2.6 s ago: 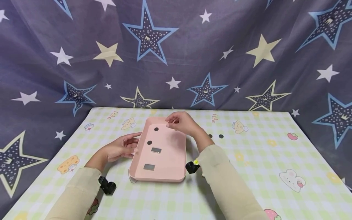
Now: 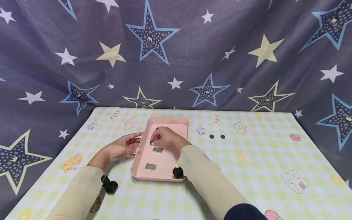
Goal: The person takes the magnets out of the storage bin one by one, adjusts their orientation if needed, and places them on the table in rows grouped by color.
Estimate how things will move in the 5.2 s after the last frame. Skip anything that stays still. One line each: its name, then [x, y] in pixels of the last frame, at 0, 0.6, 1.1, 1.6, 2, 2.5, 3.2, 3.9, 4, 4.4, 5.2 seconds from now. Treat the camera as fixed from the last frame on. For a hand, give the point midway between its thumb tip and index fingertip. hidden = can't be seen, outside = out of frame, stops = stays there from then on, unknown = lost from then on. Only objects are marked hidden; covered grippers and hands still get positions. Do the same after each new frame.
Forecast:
round black magnet: [151, 142] [150, 139] [149, 137] [153, 133] [159, 133] [168, 132] [176, 135] [187, 136] [189, 135] [197, 134] [213, 127]
right hand: [148, 142] [147, 140] [146, 137] [149, 133] [155, 134] [163, 132] [172, 135] [183, 136] [185, 136] [192, 134] [209, 128]

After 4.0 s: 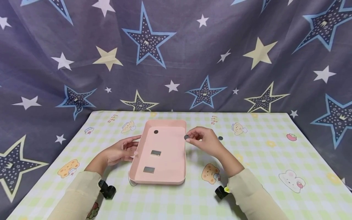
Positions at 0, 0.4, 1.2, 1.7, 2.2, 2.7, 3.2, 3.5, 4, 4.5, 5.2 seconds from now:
round black magnet: [186, 137] [195, 135] [211, 128] [222, 127] [230, 129] [231, 134] [232, 137] stops
right hand: [182, 138] [190, 136] [206, 129] [217, 128] [225, 130] [226, 135] [227, 138] [228, 135] [228, 129] [222, 125] [208, 125]

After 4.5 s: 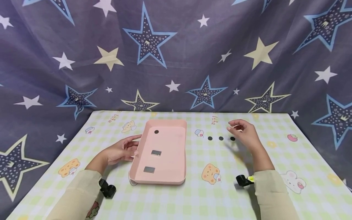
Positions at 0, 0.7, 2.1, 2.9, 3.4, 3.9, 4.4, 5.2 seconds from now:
right hand: [223, 125] [208, 125] [173, 125] [158, 124] [153, 126] [155, 131] [154, 131] [155, 136]

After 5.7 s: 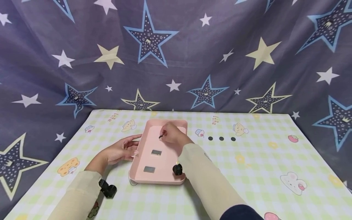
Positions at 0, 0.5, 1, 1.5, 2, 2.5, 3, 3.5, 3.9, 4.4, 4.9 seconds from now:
round black magnet: [161, 136] [160, 135] [160, 131] [163, 129] [168, 130] [171, 135] [176, 138] [182, 138] [187, 138] [195, 141] [205, 140]
right hand: [157, 138] [156, 135] [156, 132] [159, 130] [163, 131] [167, 136] [171, 138] [177, 138] [182, 139] [190, 142] [200, 141]

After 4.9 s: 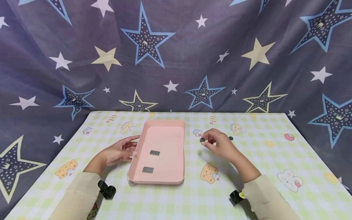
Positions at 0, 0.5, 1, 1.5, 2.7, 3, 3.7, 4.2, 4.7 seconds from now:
round black magnet: [202, 140] [213, 138] [226, 136] [235, 135] [246, 133] [244, 135] [241, 137] stops
right hand: [197, 141] [208, 139] [221, 137] [230, 136] [240, 134] [239, 135] [236, 137] [236, 135] [234, 132]

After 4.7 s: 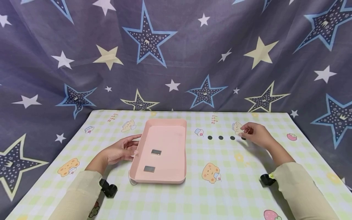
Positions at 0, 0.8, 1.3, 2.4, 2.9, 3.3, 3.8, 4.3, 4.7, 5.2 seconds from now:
right hand: [235, 132] [221, 134] [211, 134] [192, 135] [182, 136] [175, 136] [166, 138] [161, 138] [155, 137] [151, 139]

